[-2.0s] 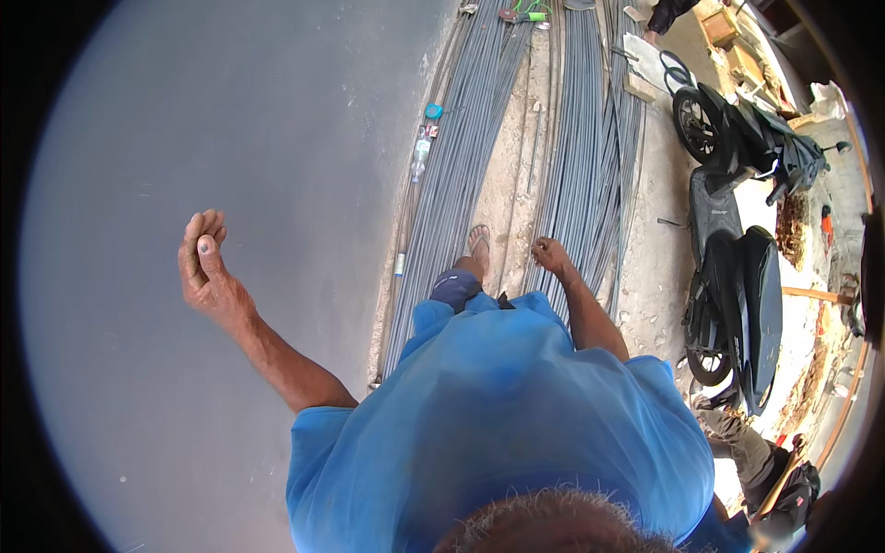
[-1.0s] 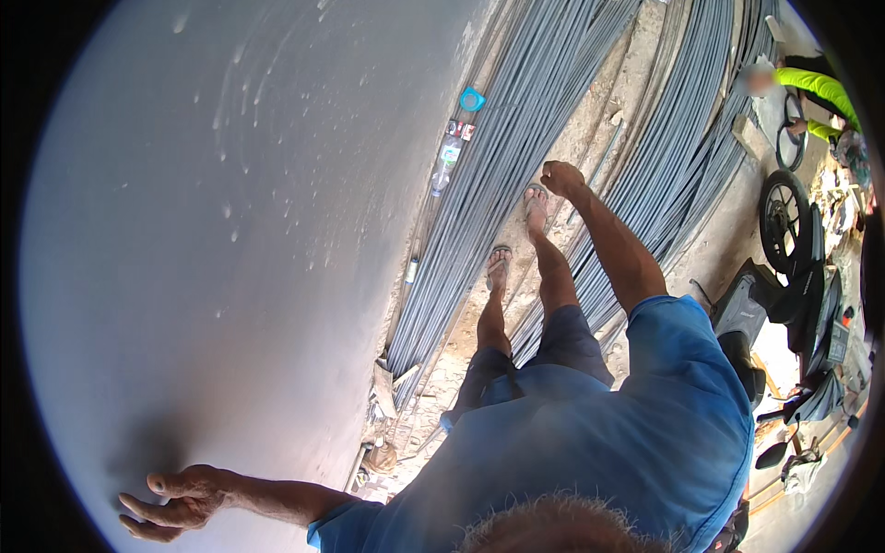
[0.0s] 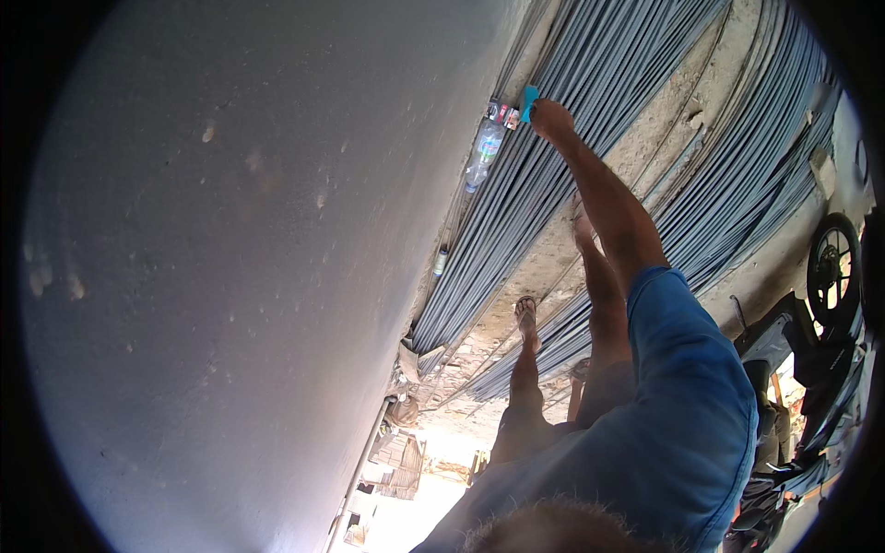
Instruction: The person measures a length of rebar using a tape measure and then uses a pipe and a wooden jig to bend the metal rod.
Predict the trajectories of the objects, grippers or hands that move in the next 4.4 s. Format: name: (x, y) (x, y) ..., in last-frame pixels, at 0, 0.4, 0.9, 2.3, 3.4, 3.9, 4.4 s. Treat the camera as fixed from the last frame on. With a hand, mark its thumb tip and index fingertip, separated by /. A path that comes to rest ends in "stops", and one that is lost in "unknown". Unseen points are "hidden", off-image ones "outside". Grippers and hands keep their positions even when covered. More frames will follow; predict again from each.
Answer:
blue tape measure with yellow blade: (530, 102) (612, 217) (601, 263) (449, 466) (448, 465) (430, 471) (422, 470)
right hand: (536, 115)/(539, 115) (616, 220)/(623, 218) (599, 303)/(607, 304) (439, 490)/(448, 480) (448, 479)/(448, 470) (436, 470)/(436, 465) (429, 454)/(430, 450)

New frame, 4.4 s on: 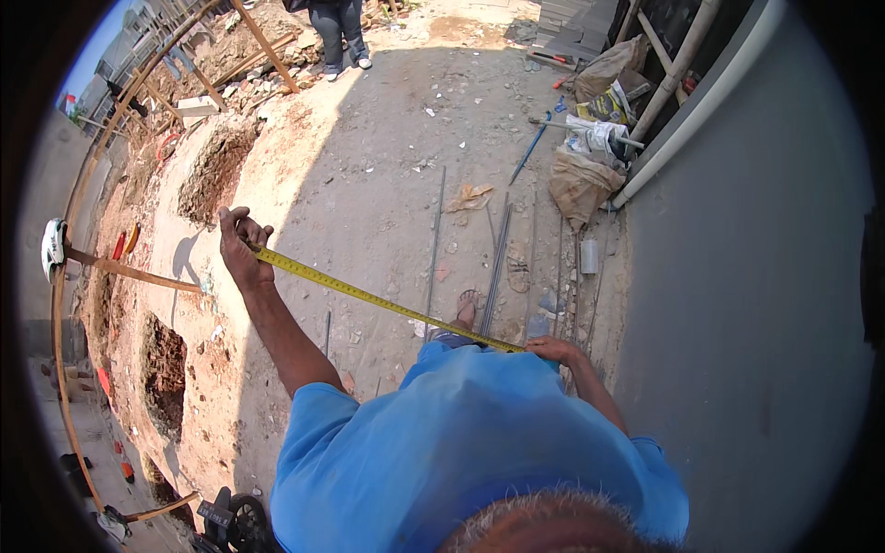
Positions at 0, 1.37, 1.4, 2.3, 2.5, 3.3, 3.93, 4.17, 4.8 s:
blue tape measure with yellow blade: (545, 358) (522, 61) (523, 56) (534, 13) (528, 19) (537, 12) outside outside outside
left hand: (225, 209)/(248, 211) (394, 21)/(398, 24) (401, 16)/(404, 19) (425, 37)/(425, 41) (418, 31)/(417, 36) outside outside outside outside
right hand: (524, 353)/(524, 357) (510, 74)/(510, 81) (512, 70)/(511, 77) (528, 8)/(527, 12) (526, 15)/(524, 18) (533, 10)/(532, 10) outside outside outside

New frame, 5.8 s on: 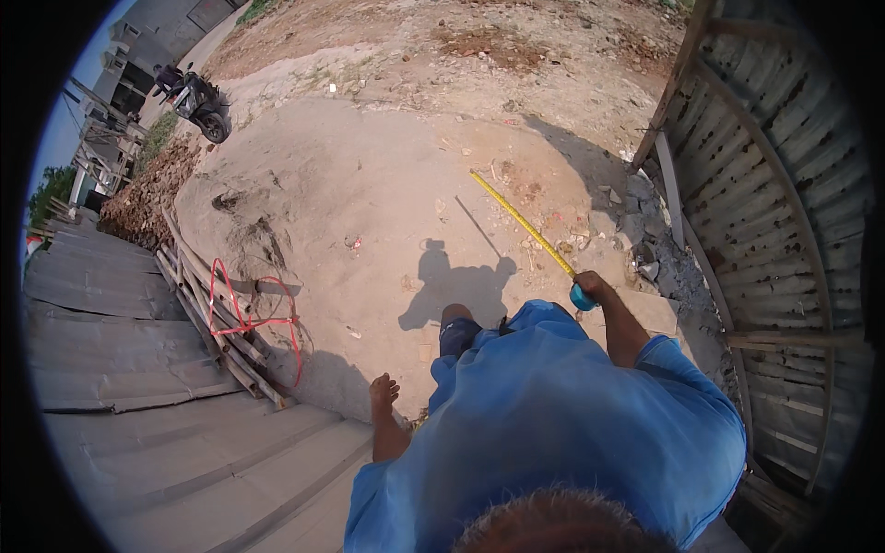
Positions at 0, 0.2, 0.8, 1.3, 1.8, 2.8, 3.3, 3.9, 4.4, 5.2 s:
blue tape measure with yellow blade: (582, 296) (549, 230) (513, 183) (534, 82) (525, 84) outside outside outside outside outside
left hand: (385, 375)/(388, 377) (373, 384)/(378, 388) (373, 88)/(376, 91) (388, 100)/(386, 106) (440, 10)/(440, 12) outside outside outside outside outside
right hand: (573, 287)/(571, 285) (541, 214)/(540, 221) (522, 228)/(527, 228) (534, 70)/(532, 79) (523, 85)/(524, 84) outside (559, 1)/(559, 3) outside outside outside

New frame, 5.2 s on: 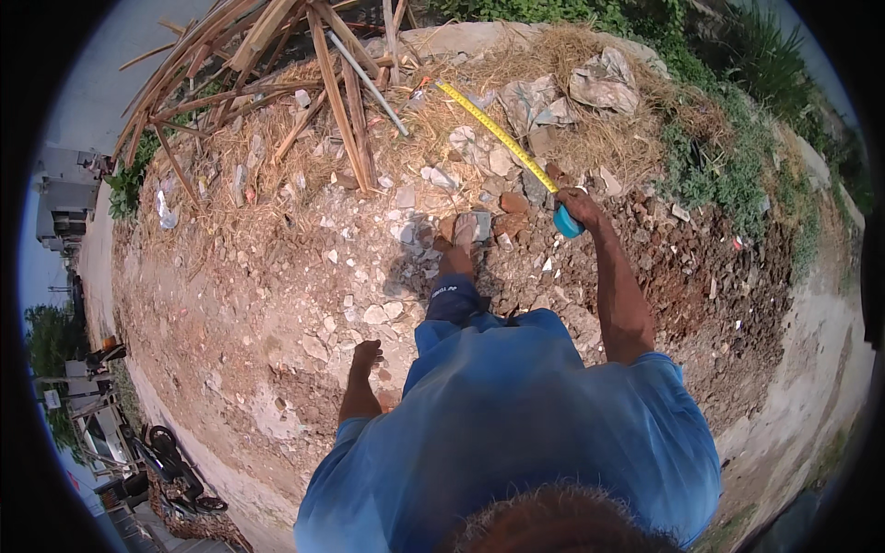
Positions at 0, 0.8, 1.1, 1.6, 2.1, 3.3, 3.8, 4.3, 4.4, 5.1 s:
blue tape measure with yellow blade: (567, 221) (558, 162) (544, 94) outside outside outside outside outside outside outside
left hand: (381, 340)/(380, 344) (431, 45)/(434, 49) (424, 13)/(426, 17) outside outside outside outside outside outside outside
right hand: (557, 196)/(558, 205) (559, 171)/(562, 178) (552, 106)/(554, 113) outside outside outside outside outside outside outside

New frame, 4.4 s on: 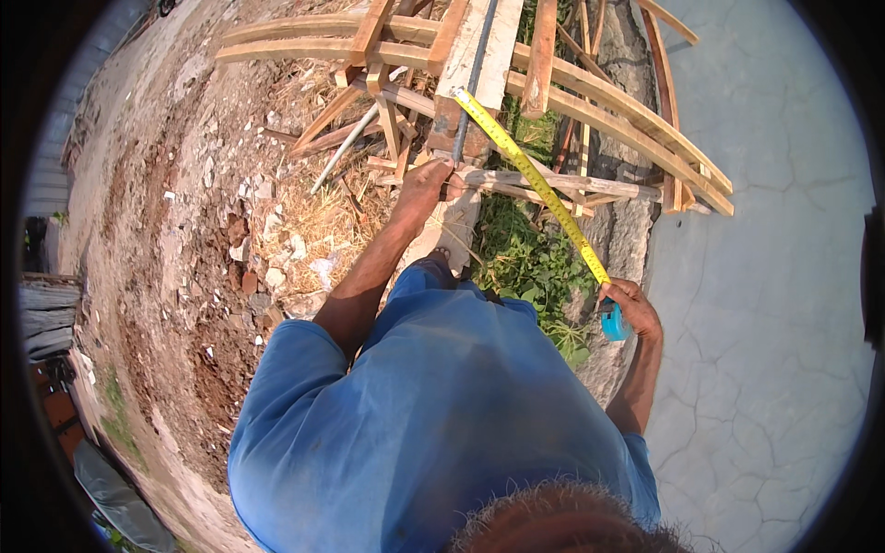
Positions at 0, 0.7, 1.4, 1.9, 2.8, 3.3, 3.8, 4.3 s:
blue tape measure with yellow blade: (614, 321) (617, 290) (588, 226) (589, 244) (569, 238) (571, 228) (544, 231) (523, 237)
long gray steel rebar rod: (483, 47) (464, 21) (464, 21) (464, 21) outside (503, 22) outside outside
left hand: (450, 164)/(460, 173) (409, 130)/(418, 136) (407, 119)/(413, 120) (424, 142)/(424, 156) (461, 125)/(453, 153) (457, 155)/(442, 175) (414, 109)/(416, 108) (482, 196)/(478, 202)
right hand: (606, 288)/(603, 301) (608, 264)/(608, 282) (589, 259)/(593, 275) (570, 223)/(573, 239) (557, 198)/(548, 213) (568, 195)/(554, 209) (517, 214)/(519, 239) (506, 198)/(494, 229)

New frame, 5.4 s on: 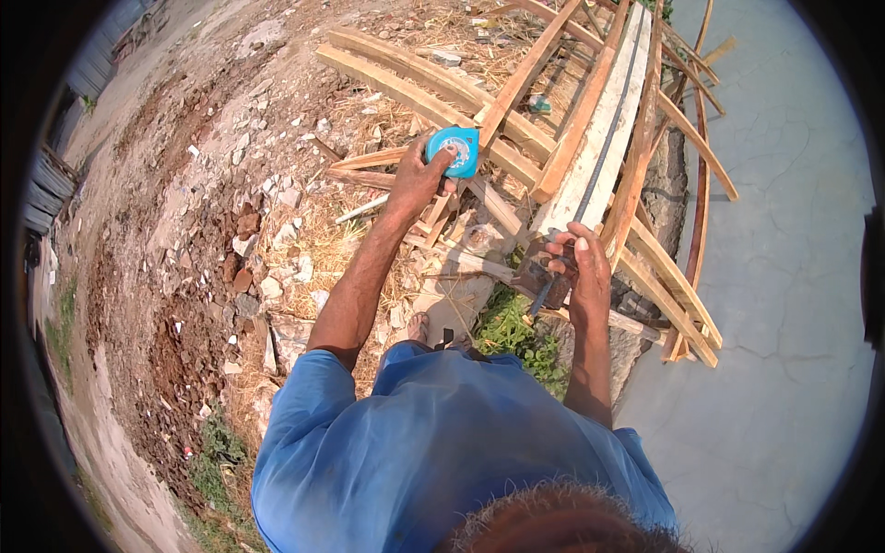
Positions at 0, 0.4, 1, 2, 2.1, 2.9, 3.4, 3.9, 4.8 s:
blue tape measure with yellow blade: (452, 152) (460, 100) (455, 103) (466, 102) stops
long gray steel rebar rod: (608, 138) (608, 138) (608, 138) (685, 215) (685, 220) (722, 332) (669, 297) (479, 346) (531, 292)
left hand: (452, 148)/(447, 144) (463, 89)/(455, 98) (449, 84)/(434, 80) (578, 237)/(556, 222) (574, 244)/(551, 229) (575, 288)/(553, 312) (406, 423)/(397, 443) (285, 485)/(283, 466) (346, 451)/(350, 459)
right hand: (585, 241)/(570, 228) (597, 300)/(585, 295) (589, 277)/(578, 278) (521, 290)/(536, 295) (522, 290)/(536, 296) (562, 325)/(545, 330) (539, 270)/(508, 258) (452, 270)/(438, 277) (490, 284)/(449, 282)

